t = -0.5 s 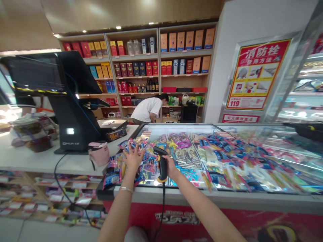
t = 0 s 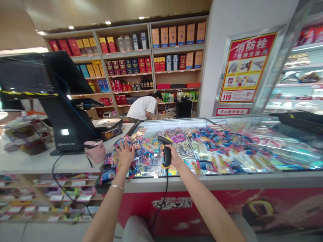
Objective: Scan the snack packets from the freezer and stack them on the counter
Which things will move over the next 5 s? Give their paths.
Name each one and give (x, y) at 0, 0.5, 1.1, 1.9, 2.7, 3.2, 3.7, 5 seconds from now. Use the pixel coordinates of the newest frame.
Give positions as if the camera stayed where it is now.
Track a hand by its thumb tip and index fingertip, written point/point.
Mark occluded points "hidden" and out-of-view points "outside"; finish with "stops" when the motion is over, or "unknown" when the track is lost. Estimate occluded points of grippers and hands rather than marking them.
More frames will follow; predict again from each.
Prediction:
black and yellow barcode scanner: (167, 151) (214, 145) (234, 152) (233, 148) (199, 148) (196, 146) (167, 143) (202, 136)
blue and pink snack packet: hidden hidden (206, 141) (201, 141) (177, 137) (167, 132) (128, 140) hidden
left hand: (134, 144)/(125, 139) (169, 135)/(159, 127) (209, 145)/(204, 137) (204, 146)/(197, 140) (182, 138)/(176, 139) (167, 130)/(163, 129) (136, 143)/(131, 138) (152, 133)/(146, 128)
right hand: (166, 145)/(164, 146) (210, 137)/(209, 139) (231, 145)/(228, 147) (231, 143)/(229, 146) (196, 140)/(195, 144) (193, 138)/(191, 142) (162, 139)/(161, 140) (196, 129)/(197, 130)

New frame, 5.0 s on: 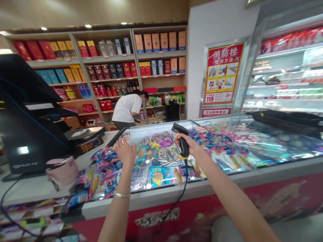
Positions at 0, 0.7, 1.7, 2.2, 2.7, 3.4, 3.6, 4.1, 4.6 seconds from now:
black and yellow barcode scanner: (183, 141) (219, 153) (215, 156) (193, 154) (189, 157) (191, 157) (191, 158) (168, 154) (150, 164)
blue and pink snack packet: hidden hidden (181, 149) (166, 146) (166, 146) (165, 146) (165, 146) (126, 140) (103, 158)
left hand: (132, 143)/(125, 137) (190, 151)/(184, 148) (183, 156)/(180, 151) (170, 150)/(168, 142) unknown
right hand: (177, 135)/(177, 136) (210, 147)/(213, 148) (206, 149)/(209, 150) (184, 148)/(187, 148) (181, 151)/(183, 151) (183, 151)/(185, 151) (183, 151)/(185, 151) (160, 149)/(162, 149) (145, 158)/(146, 161)

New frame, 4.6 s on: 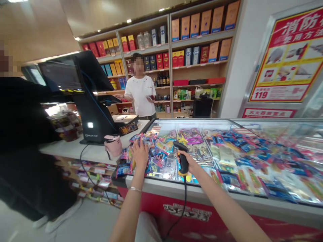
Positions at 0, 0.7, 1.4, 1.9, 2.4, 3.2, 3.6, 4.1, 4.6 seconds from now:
black and yellow barcode scanner: (183, 158) (190, 157) (255, 147) (253, 150) (255, 150) (255, 151) (255, 150) (226, 162) (215, 167)
blue and pink snack packet: hidden hidden hidden (216, 138) (215, 140) (215, 143) (212, 139) (184, 145) (182, 145)
left hand: (146, 145)/(142, 139) (147, 142)/(139, 137) (206, 137)/(200, 131) (216, 142)/(212, 135) (214, 143)/(216, 141) (217, 146)/(210, 142) (216, 141)/(211, 136) (189, 145)/(184, 140) (186, 147)/(180, 140)
right hand: (178, 151)/(179, 154) (186, 148)/(186, 151) (247, 139)/(247, 141) (250, 142)/(248, 144) (251, 142)/(247, 144) (251, 142)/(247, 144) (250, 141)/(246, 142) (220, 150)/(219, 152) (206, 156)/(206, 157)

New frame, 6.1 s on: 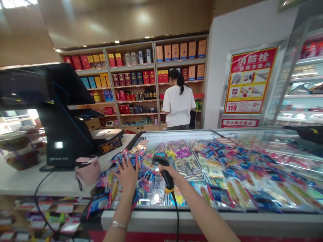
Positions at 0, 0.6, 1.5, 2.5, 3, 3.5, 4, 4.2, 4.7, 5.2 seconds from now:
black and yellow barcode scanner: (167, 174) (168, 168) (242, 166) (241, 169) (242, 170) (242, 166) (190, 167) (174, 172) (167, 179) (167, 178)
blue and pink snack packet: hidden hidden (213, 161) (206, 148) (207, 149) (201, 149) (139, 157) (126, 165) hidden hidden
left hand: (136, 162)/(128, 157) (132, 162)/(127, 158) (212, 167)/(214, 159) (208, 157)/(205, 148) (208, 157)/(206, 148) (202, 153)/(199, 145) (144, 161)/(140, 158) (132, 166)/(125, 160) (131, 170)/(125, 164) (129, 171)/(125, 165)
right hand: (158, 166)/(159, 167) (161, 161)/(162, 161) (232, 158)/(233, 159) (231, 161)/(232, 160) (232, 161)/(234, 161) (229, 158)/(230, 156) (182, 161)/(183, 158) (166, 167)/(168, 165) (159, 172)/(162, 170) (159, 172)/(161, 170)

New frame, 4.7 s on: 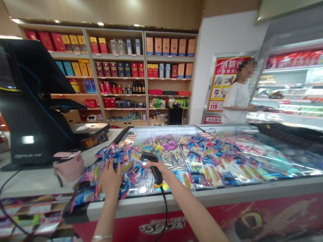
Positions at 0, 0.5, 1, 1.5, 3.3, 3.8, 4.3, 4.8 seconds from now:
black and yellow barcode scanner: (155, 169) (155, 169) (165, 165) (212, 162) (201, 169) (190, 170) (191, 168) (196, 172)
left hand: (119, 163)/(113, 158) (117, 164)/(112, 159) (120, 160)/(115, 154) (171, 147)/(168, 141) (170, 148)/(167, 148) (167, 147)/(163, 147) stops
right hand: (147, 164)/(150, 162) (148, 164)/(149, 162) (157, 159)/(158, 158) (204, 156)/(205, 154) (192, 162)/(196, 157) (183, 163)/(187, 157) (184, 163)/(187, 155) (188, 165)/(192, 158)

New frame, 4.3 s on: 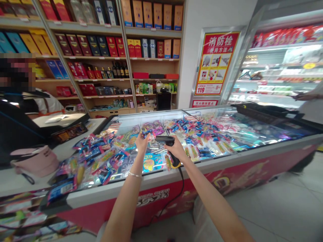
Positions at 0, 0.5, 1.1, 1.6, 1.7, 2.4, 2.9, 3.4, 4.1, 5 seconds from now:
black and yellow barcode scanner: (171, 150) (175, 153) (151, 151) (130, 153) (130, 153) (131, 149) (132, 147) (174, 129) (197, 133) (183, 129)
blue and pink snack packet: (146, 136) (145, 135) (102, 136) (89, 143) (91, 143) (93, 140) hidden hidden hidden hidden
blue and pink snack packet: hidden hidden hidden hidden hidden hidden hidden hidden (175, 128) (148, 130)
left hand: (149, 133)/(146, 133) (149, 134)/(147, 134) (105, 135)/(97, 131) (96, 144)/(90, 139) (96, 143)/(92, 138) (97, 141)/(95, 138) (96, 140)/(94, 136) (144, 127)/(142, 123) (175, 133)/(176, 126) (144, 127)/(149, 128)
right hand: (164, 146)/(168, 139) (168, 147)/(172, 141) (142, 147)/(148, 141) (122, 148)/(125, 147) (122, 148)/(125, 148) (124, 145)/(128, 146) (126, 141)/(129, 142) (169, 123)/(170, 123) (192, 128)/(193, 129) (175, 126)/(176, 124)

